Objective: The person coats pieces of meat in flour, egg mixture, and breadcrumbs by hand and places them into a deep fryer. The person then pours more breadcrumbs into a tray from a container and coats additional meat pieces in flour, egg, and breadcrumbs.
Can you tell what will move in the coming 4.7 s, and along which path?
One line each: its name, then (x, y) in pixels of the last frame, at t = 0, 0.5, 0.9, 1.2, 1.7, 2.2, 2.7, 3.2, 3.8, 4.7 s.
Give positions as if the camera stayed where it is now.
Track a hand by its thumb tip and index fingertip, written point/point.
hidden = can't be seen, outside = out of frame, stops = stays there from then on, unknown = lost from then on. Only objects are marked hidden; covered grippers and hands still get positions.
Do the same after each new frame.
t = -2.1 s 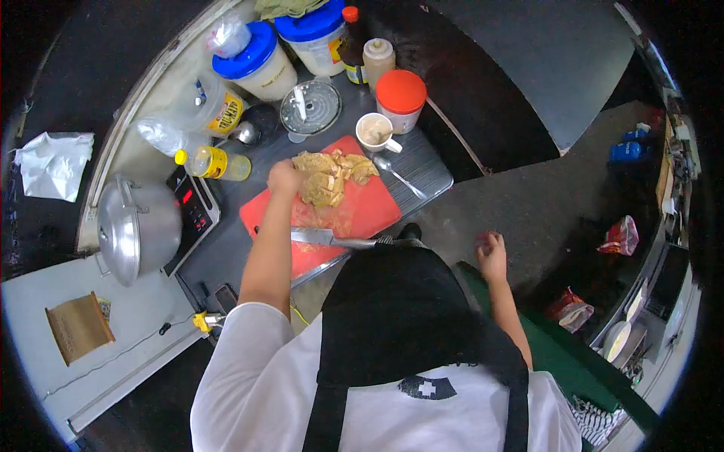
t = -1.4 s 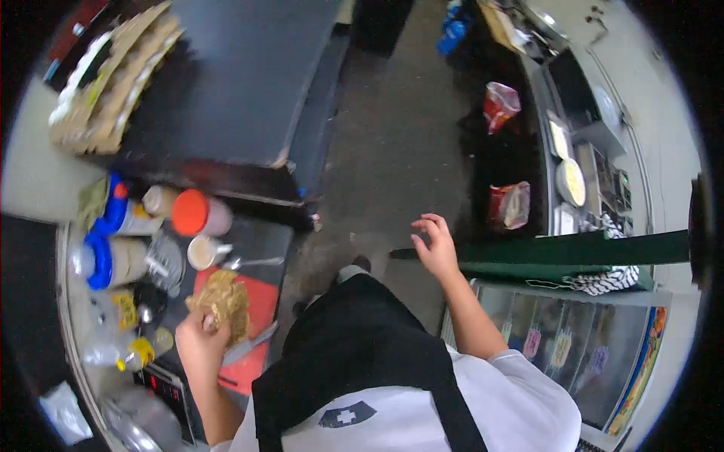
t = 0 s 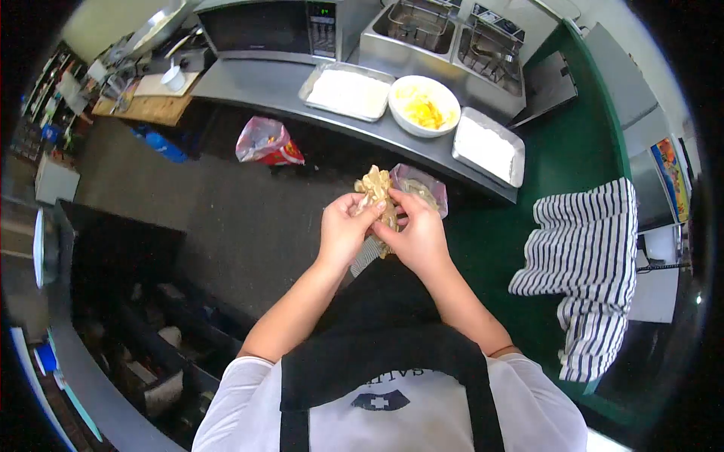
flat marinated meat slice: (384, 206) (430, 140) (518, 148) (476, 150) (473, 153) (473, 136) (472, 144) stops
marinated meat slice with ragged edge: (371, 190) (411, 102) (396, 63) (375, 54) (381, 54) (395, 62) (383, 55) stops
left hand: (378, 203)/(377, 201) (410, 105)/(407, 106) (388, 60)/(391, 60) (365, 49)/(369, 50) (370, 43)/(371, 46) (382, 52)/(383, 55) (371, 46)/(372, 49) (368, 43)/(369, 45) (368, 45)/(369, 47) (370, 50)/(370, 51)
right hand: (375, 226)/(391, 195) (436, 125)/(432, 112) (518, 136)/(520, 135) (465, 142)/(466, 139) (497, 165)/(501, 158) (471, 136)/(473, 130) (485, 148)/(496, 145) (488, 162)/(496, 162) (484, 170)/(490, 166) (485, 139)/(489, 138)

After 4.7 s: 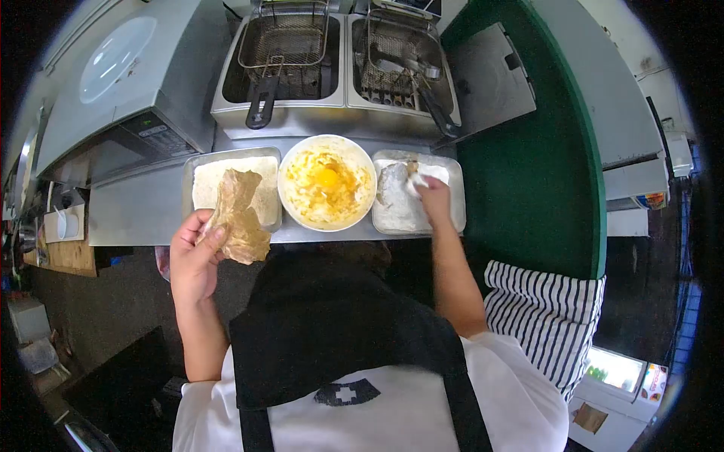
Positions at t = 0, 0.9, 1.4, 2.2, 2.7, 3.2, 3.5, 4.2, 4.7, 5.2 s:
flat marinated meat slice: (396, 191) (396, 182) (405, 187) (482, 192) (399, 182) (310, 202) (318, 206) stops
marinated meat slice with ragged edge: (239, 217) (246, 221) (231, 222) (444, 186) (429, 187) (414, 188) stops
left hand: (221, 226)/(222, 213) (224, 235)/(222, 223) (212, 235)/(209, 219) (447, 179)/(439, 179) (315, 190)/(310, 174) (289, 228)/(300, 204) (291, 221)/(296, 214) (303, 227)/(309, 214) (302, 230)/(306, 220) (302, 229)/(305, 220)
right hand: (414, 186)/(418, 178) (395, 189)/(412, 176) (415, 192)/(409, 185) (490, 188)/(490, 181) (413, 184)/(412, 170) (315, 218)/(308, 210) (332, 189)/(323, 183) (345, 195)/(345, 195) (325, 178)/(324, 173) (345, 188)/(345, 188)

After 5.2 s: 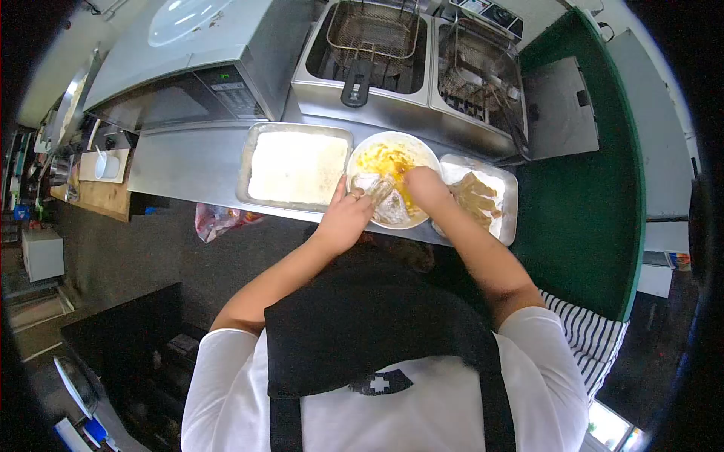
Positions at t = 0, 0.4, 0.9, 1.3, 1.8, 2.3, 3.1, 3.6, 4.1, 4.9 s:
left hand: (364, 216)/(368, 208) (364, 214)/(370, 207) (364, 215)/(373, 208) (367, 215)/(371, 212) (367, 215)/(372, 210) (361, 210)/(368, 204) (356, 209)/(362, 204) (356, 208)/(363, 203) (357, 206)/(361, 204) (373, 200)/(368, 187)
right hand: (411, 185)/(410, 185) (379, 190)/(377, 185) (399, 196)/(401, 194) (393, 195)/(392, 197) (389, 204)/(387, 204) (404, 168)/(404, 165) (373, 177)/(370, 176) (377, 190)/(378, 189) (371, 175)/(368, 173) (387, 202)/(386, 193)

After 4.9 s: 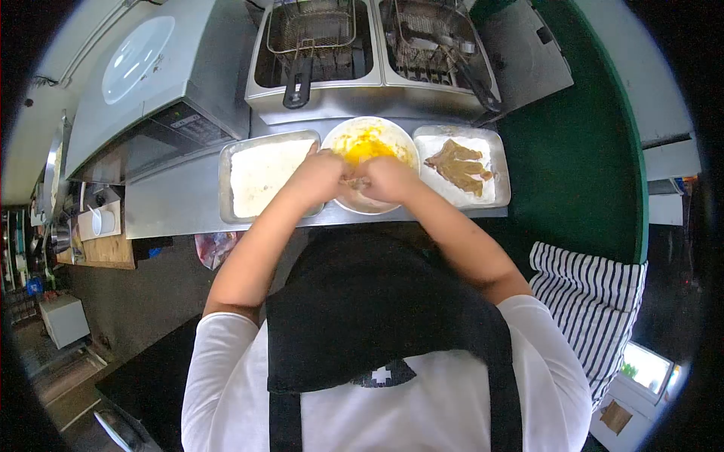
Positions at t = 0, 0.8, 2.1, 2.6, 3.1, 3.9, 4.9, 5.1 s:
flat marinated meat slice: (355, 184) (340, 166) (337, 166) (335, 174) (368, 170) (381, 156) (247, 176) (272, 177)
left hand: (350, 192)/(343, 180) (333, 177)/(323, 174) (334, 173)/(326, 167) (333, 174)/(326, 167) (373, 185)/(366, 176) (211, 221)/(208, 215) (194, 208)/(194, 201) (208, 198)/(203, 182)
right hand: (365, 191)/(363, 181) (352, 169)/(353, 168) (344, 194)/(340, 191) (342, 175)/(331, 165) (362, 158)/(364, 159) (392, 141)/(391, 135) (254, 165)/(262, 154) (289, 184)/(298, 151)

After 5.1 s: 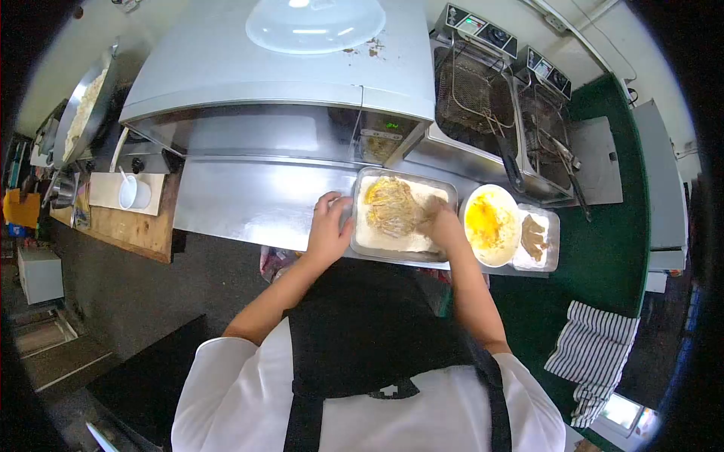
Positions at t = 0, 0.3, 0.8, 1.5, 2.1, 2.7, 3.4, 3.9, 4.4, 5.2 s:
left hand: (350, 221)/(348, 201) (359, 211)/(359, 186) (360, 213)/(360, 188) (358, 210)/(359, 189) (370, 215)/(366, 197) (522, 35)/(518, 19) (503, 38)/(506, 22) (505, 36)/(517, 29) (503, 36)/(515, 31) (551, 44)/(566, 51)
right hand: (419, 225)/(432, 197) (414, 235)/(426, 212) (406, 209)/(408, 192) (371, 231)/(365, 219) (409, 206)/(408, 192) (492, 242)/(485, 231) (534, 248)/(529, 238) (529, 246)/(525, 236) (529, 245)/(524, 235) (513, 243)/(507, 234)

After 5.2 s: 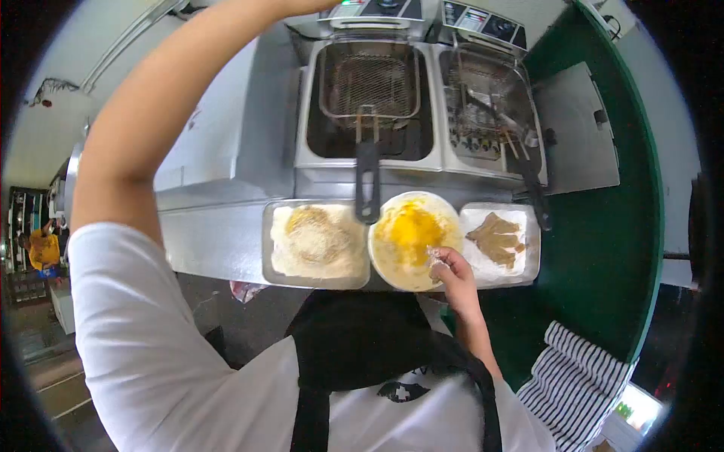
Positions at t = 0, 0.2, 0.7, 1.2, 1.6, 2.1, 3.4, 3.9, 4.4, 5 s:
flat marinated meat slice: (317, 236) (317, 236) (313, 236) (299, 232) (292, 245) (292, 245) (292, 245) (292, 245) (294, 251) (288, 248)
left hand: outside (180, 82)/(194, 55) (215, 276)/(214, 267) (220, 275)/(219, 266) (257, 255)/(250, 239) (262, 252)/(259, 233) (259, 252)/(257, 234) stops
right hand: (433, 266)/(427, 254) (368, 274)/(367, 259) (330, 244)/(337, 228) (300, 248)/(306, 240) (332, 236)/(327, 213) (334, 246)/(346, 228) (299, 258)/(290, 232) (300, 269)/(287, 259) (301, 252)/(300, 233) (332, 267)/(344, 242)

